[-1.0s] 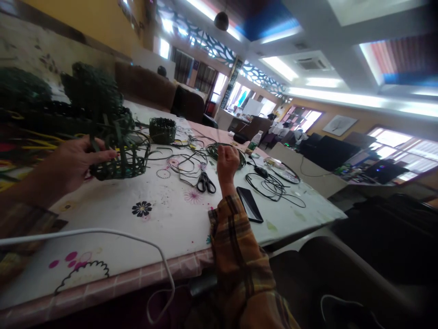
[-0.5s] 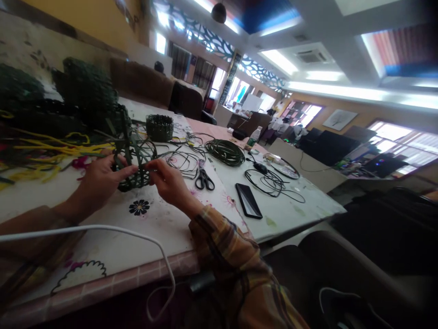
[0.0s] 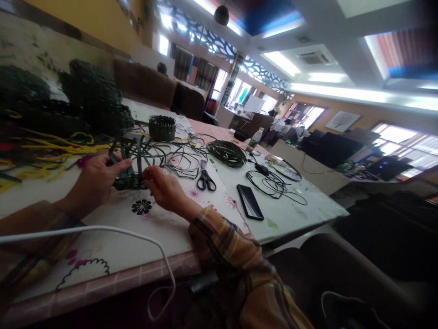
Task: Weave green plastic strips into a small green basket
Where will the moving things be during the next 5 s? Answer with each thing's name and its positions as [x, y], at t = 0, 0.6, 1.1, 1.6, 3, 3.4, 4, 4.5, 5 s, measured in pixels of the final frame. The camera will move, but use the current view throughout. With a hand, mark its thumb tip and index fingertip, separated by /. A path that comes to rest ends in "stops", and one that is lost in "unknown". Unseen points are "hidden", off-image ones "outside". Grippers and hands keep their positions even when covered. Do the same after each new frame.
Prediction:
partly woven green basket: [133, 168] [134, 168] [141, 171] [138, 171] [139, 166] [136, 169] [131, 169] [140, 160] [143, 157]
left hand: [134, 160]/[129, 166] [135, 161]/[127, 166] [144, 170]/[135, 173] [137, 168]/[134, 166] [137, 163]/[129, 169] [135, 164]/[127, 168] [131, 159]/[124, 162] [123, 148]/[136, 154] [140, 174]/[139, 147]
right hand: [146, 181]/[142, 176] [150, 168]/[147, 165] [153, 172]/[150, 161] [160, 170]/[158, 174] [154, 175]/[162, 186] [149, 175]/[162, 183] [137, 193]/[147, 174] [152, 180]/[159, 167] [154, 177]/[162, 164]

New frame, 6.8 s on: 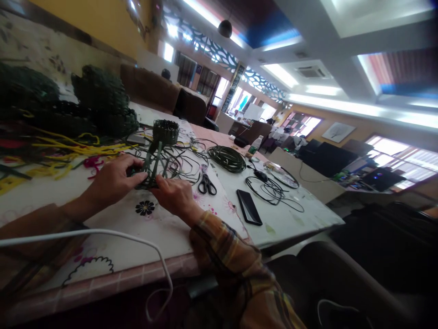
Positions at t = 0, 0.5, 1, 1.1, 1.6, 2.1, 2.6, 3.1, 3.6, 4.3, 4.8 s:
partly woven green basket: [149, 173] [151, 171] [153, 171] [153, 171] [154, 175] [152, 177] [155, 172] [155, 165] [155, 167] [153, 168] [157, 168]
left hand: [147, 173]/[143, 168] [147, 177]/[143, 175] [151, 178]/[147, 175] [150, 176]/[145, 175] [150, 185]/[149, 167] [152, 176]/[144, 173] [152, 176]/[150, 166] [148, 168]/[141, 153] [147, 169]/[142, 157] [146, 171]/[141, 165] [148, 172]/[142, 162]
right hand: [148, 187]/[157, 183] [150, 186]/[160, 186] [153, 186]/[162, 183] [152, 186]/[162, 182] [154, 184]/[165, 184] [153, 182]/[165, 183] [153, 183]/[167, 180] [157, 179]/[171, 179] [159, 179]/[170, 181] [156, 181]/[169, 184] [156, 181]/[168, 182]

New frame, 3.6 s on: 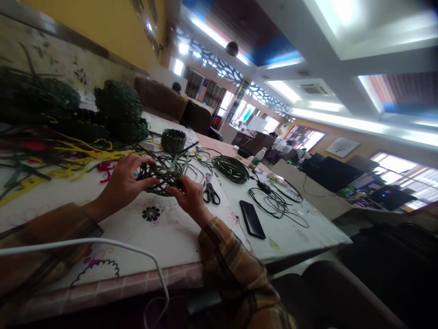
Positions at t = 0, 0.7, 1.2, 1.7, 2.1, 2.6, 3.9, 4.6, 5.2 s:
left hand: [158, 176]/[154, 164] [156, 178]/[152, 172] [158, 179]/[153, 168] [157, 185]/[150, 175] [161, 181]/[157, 169] [161, 180]/[154, 174] [157, 176]/[148, 172] [160, 176]/[155, 165] [160, 177]/[154, 167]

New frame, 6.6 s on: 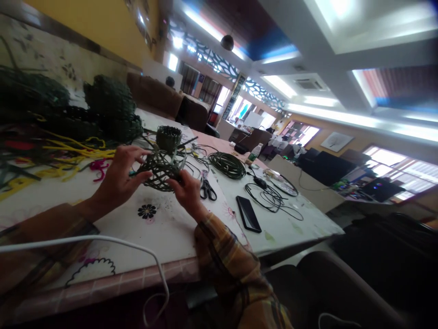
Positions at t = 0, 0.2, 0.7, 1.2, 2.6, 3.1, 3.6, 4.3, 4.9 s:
partly woven green basket: [162, 171] [169, 166] [164, 169] [175, 165] [168, 167] [166, 167] [166, 168] [163, 170] [163, 170]
left hand: [152, 170]/[149, 158] [139, 161]/[139, 154] [150, 170]/[145, 162] [139, 161]/[139, 158] [153, 173]/[144, 163] [153, 173]/[143, 165] [145, 165]/[143, 161] [147, 164]/[146, 162] [147, 168]/[145, 166]
right hand: [168, 178]/[177, 183] [183, 169]/[190, 177] [177, 173]/[186, 182] [194, 164]/[197, 173] [185, 169]/[188, 177] [183, 169]/[184, 177] [183, 169]/[186, 180] stops

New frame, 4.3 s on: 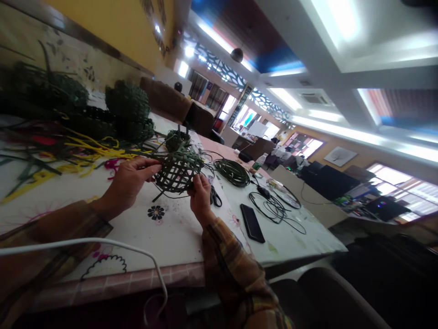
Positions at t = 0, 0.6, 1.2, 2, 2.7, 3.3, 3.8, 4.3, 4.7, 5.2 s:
left hand: [163, 166]/[162, 164] [162, 170]/[160, 169] [161, 171]/[162, 170] [163, 172]/[162, 168] [163, 172]/[161, 171] [163, 175]/[159, 176] [165, 171]/[162, 170] [164, 173]/[159, 174] [168, 176]/[166, 168] [166, 175]/[163, 168]

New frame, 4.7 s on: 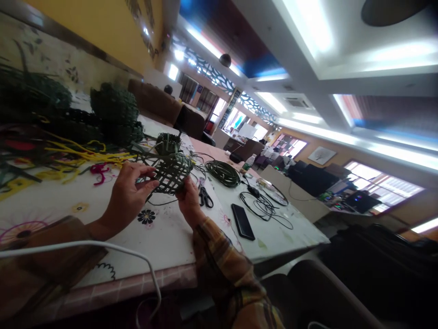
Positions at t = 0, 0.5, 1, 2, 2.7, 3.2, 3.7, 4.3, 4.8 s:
partly woven green basket: [171, 172] [170, 173] [167, 176] [170, 172] [168, 166] [163, 179] stops
left hand: [158, 180]/[156, 171] [156, 178]/[153, 171] [154, 177]/[150, 170] [156, 181]/[151, 172] [160, 182]/[153, 164] [161, 185]/[157, 181] [158, 183]/[157, 173] [150, 178]/[150, 169] [159, 183]/[159, 174]
right hand: [188, 174]/[185, 183] [185, 176]/[183, 183] [182, 178]/[180, 186] [186, 176]/[183, 183] [171, 182]/[180, 189] [157, 190]/[169, 195] [156, 192]/[165, 195] [166, 185]/[167, 184] [166, 186]/[164, 188]

